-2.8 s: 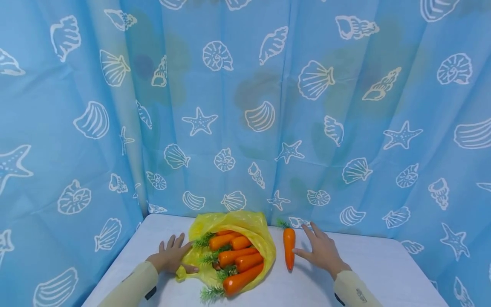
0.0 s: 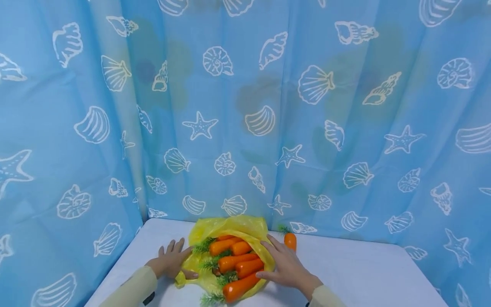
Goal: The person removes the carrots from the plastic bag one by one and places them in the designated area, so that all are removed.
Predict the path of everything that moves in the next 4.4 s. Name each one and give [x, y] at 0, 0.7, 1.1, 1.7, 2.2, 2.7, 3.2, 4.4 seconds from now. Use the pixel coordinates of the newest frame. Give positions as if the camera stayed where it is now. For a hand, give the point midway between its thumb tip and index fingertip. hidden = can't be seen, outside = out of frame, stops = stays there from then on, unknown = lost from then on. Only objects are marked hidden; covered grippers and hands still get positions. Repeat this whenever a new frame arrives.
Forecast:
right hand: [260, 252] [248, 262] [243, 266] [236, 271] [234, 276] [232, 281] [232, 285] [230, 287]

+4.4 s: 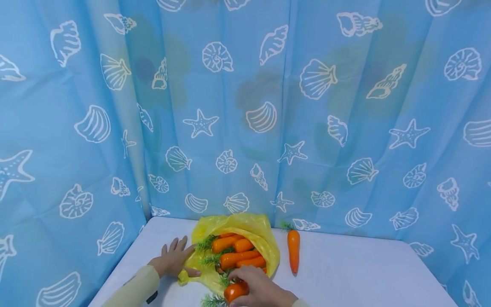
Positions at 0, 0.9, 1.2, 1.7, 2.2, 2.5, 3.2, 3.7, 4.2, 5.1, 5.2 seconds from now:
orange carrot with green top: [241, 289] [238, 294] [237, 296] [234, 296] [230, 292] [231, 292] [234, 283] [236, 276] [240, 271] [248, 267] [249, 265]
right hand: [233, 285] [230, 294] [230, 295] [227, 294] [225, 290] [225, 289] [227, 279] [228, 271] [233, 266] [239, 258] [240, 257]

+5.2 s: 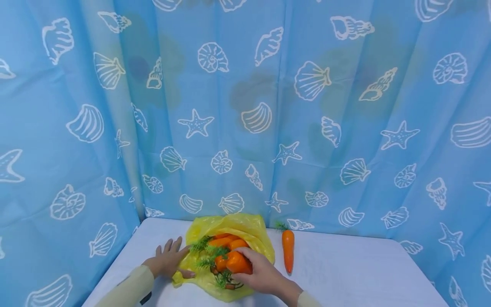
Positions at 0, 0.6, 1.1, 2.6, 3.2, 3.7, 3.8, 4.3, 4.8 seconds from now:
orange carrot with green top: [244, 265] [259, 248] [275, 241] [296, 243] [299, 243] [302, 243] [303, 243] [307, 243] [310, 244]
right hand: [236, 257] [249, 238] [264, 231] [285, 231] [289, 231] [295, 231] [296, 230] [301, 231] [305, 232]

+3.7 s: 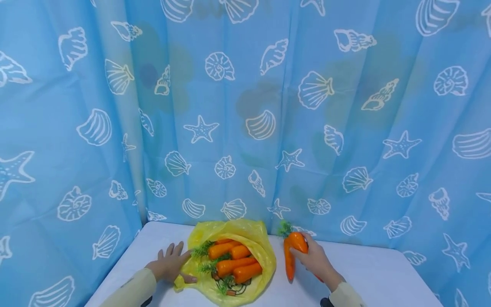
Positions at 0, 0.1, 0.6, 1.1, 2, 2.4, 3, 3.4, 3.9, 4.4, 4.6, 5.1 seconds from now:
orange carrot with green top: [304, 250] [305, 250] [309, 250] [312, 252] [315, 254] [317, 256] [316, 259] [317, 258] [317, 257] [316, 259] [315, 261] [313, 263]
right hand: [297, 238] [298, 237] [302, 238] [307, 239] [312, 242] [312, 244] [312, 248] [314, 247] [315, 248] [315, 253] stops

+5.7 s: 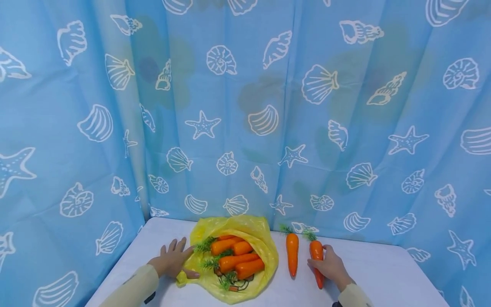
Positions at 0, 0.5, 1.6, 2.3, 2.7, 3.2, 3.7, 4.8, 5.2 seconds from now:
right hand: [316, 252] [316, 251] [315, 249] [315, 249] [314, 248] [315, 246] [319, 245] [324, 241] [319, 240]

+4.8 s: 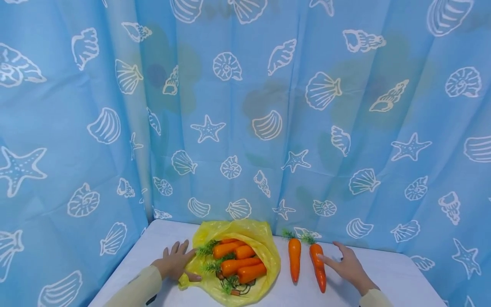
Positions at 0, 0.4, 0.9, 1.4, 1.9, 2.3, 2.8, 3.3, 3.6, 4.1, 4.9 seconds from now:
right hand: [327, 246] [322, 245] [315, 243] [309, 242] [301, 242] [296, 243] [290, 244] [284, 245] [282, 246] [279, 248] [273, 249]

